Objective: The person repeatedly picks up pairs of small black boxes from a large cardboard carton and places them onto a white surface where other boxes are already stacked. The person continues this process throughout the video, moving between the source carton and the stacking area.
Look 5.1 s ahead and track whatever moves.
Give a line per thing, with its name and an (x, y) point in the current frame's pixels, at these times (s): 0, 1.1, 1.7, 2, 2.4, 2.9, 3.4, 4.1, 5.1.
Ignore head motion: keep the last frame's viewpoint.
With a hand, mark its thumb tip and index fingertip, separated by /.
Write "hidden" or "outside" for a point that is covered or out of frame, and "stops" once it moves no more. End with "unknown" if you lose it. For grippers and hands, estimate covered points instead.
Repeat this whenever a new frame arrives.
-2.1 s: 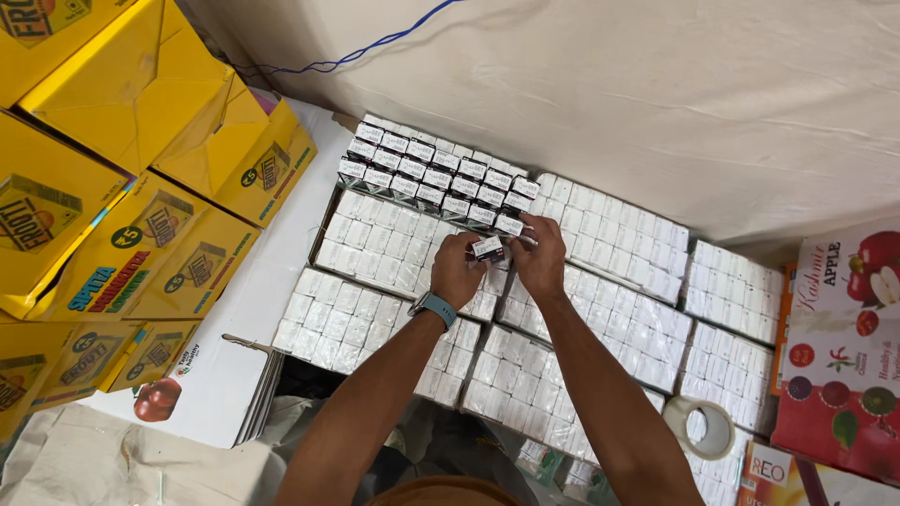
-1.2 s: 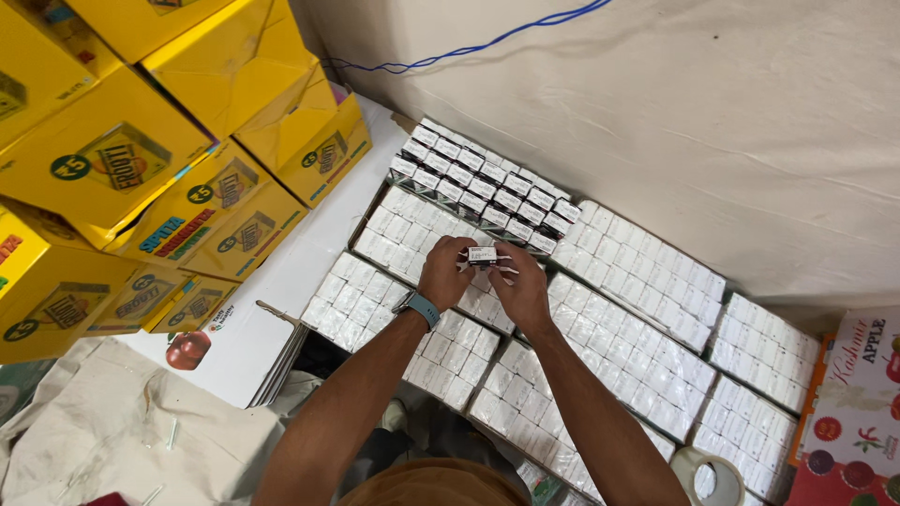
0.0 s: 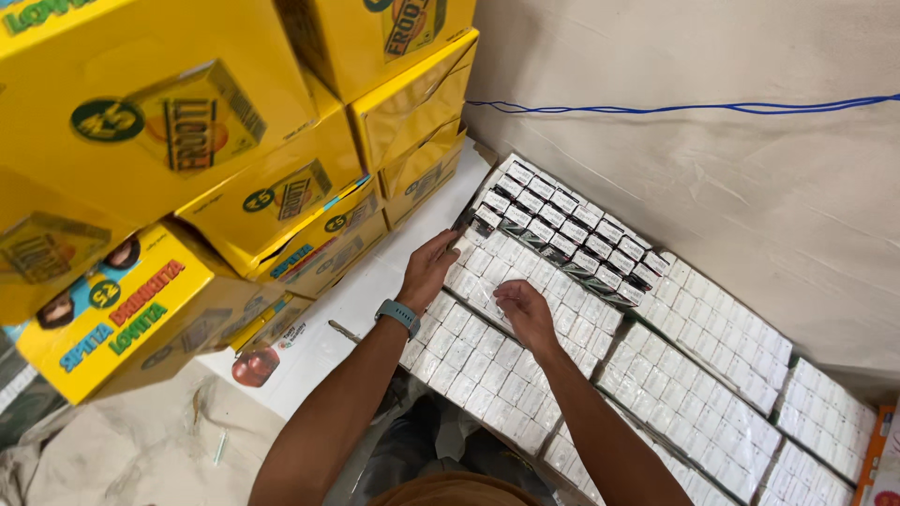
left hand: (459, 248)/(454, 230) outside outside unknown
right hand: (500, 300)/(497, 286) outside outside outside unknown

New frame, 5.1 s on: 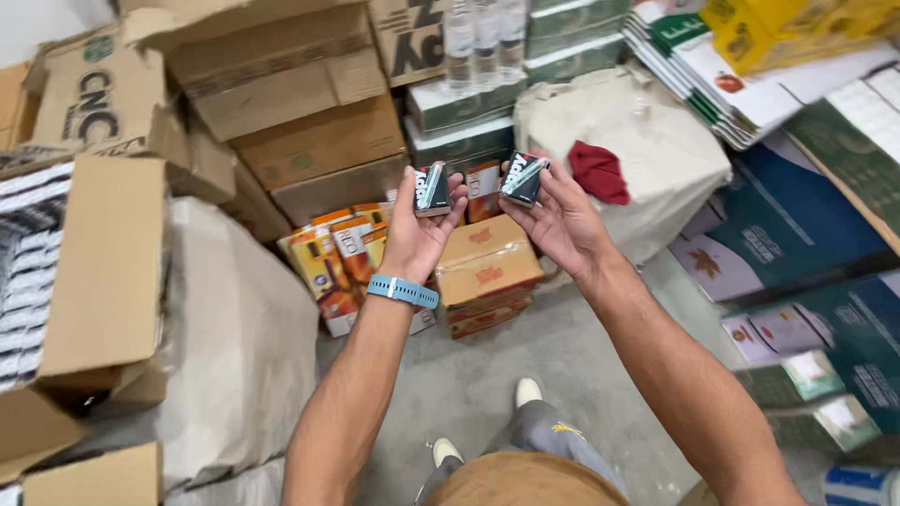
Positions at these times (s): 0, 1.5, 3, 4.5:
small black drink carton: (432, 190) outside outside hidden
small black drink carton: (523, 179) outside outside hidden
left hand: (409, 166)/(443, 169) outside outside (580, 303)/(565, 295)
right hand: (539, 172)/(531, 150) outside outside (595, 222)/(581, 217)

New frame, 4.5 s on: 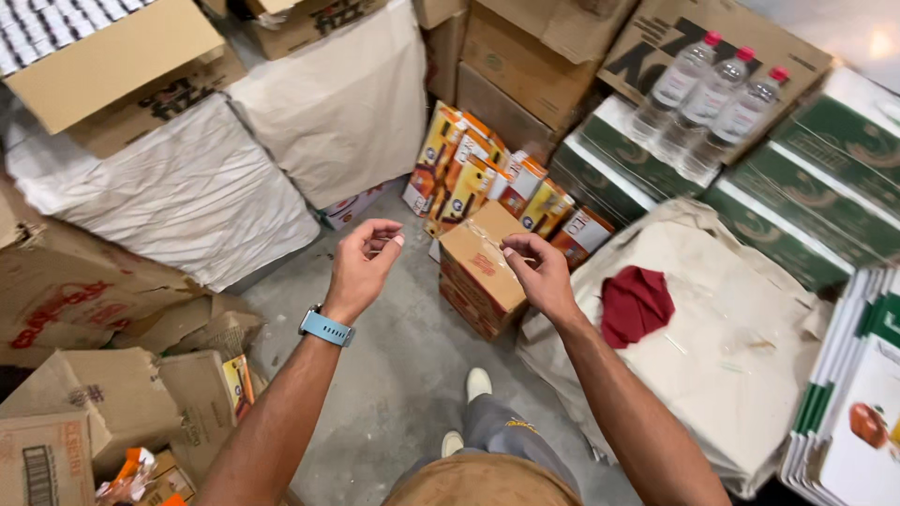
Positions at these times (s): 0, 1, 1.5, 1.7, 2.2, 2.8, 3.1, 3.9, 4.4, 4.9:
small black drink carton: hidden outside outside outside outside outside outside (375, 35) (554, 287) outside
small black drink carton: hidden outside outside outside outside outside outside (385, 54) (537, 341) outside
left hand: (397, 243)/(400, 228) outside outside outside outside outside outside (380, 15)/(398, 44) (557, 300)/(574, 289) outside
right hand: (506, 253)/(504, 240) outside outside outside outside outside outside (415, 63)/(414, 66) (555, 360)/(579, 359) outside

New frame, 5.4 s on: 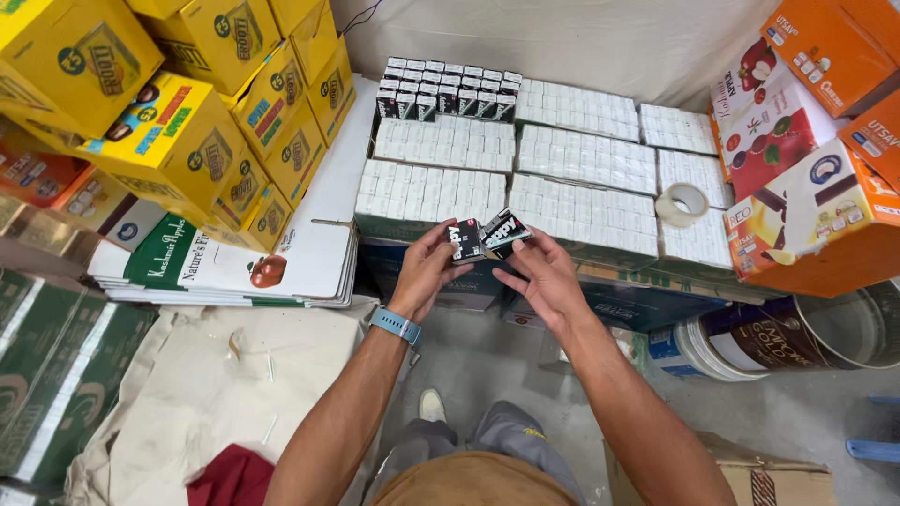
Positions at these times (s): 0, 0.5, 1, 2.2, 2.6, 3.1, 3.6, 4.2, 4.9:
small black drink carton: (465, 239) (446, 148) (442, 112) (438, 80) hidden hidden hidden hidden hidden
small black drink carton: (503, 232) (475, 123) (463, 96) (457, 83) hidden hidden hidden hidden hidden
left hand: (455, 245)/(457, 223) (449, 163)/(443, 142) (431, 120)/(441, 108) (410, 130)/(407, 120) (311, 241)/(297, 232) outside outside unknown
right hand: (514, 244)/(516, 228) (484, 151)/(489, 136) (470, 129)/(471, 111) (429, 152)/(422, 149) (334, 220)/(321, 215) outside outside unknown

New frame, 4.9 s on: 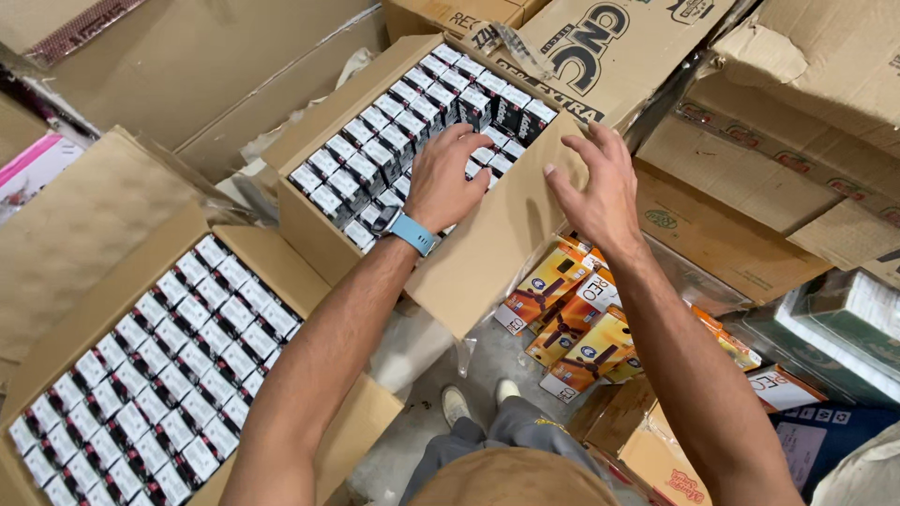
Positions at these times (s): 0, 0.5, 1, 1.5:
small black drink carton: (539, 115) (539, 115) (519, 122) (521, 109)
left hand: (485, 170)/(488, 142) (480, 125)/(460, 102) (486, 119)/(472, 92) (474, 121)/(469, 91)
right hand: (548, 168)/(562, 138) (522, 126)/(547, 119) (506, 141)/(539, 134) (508, 126)/(530, 112)

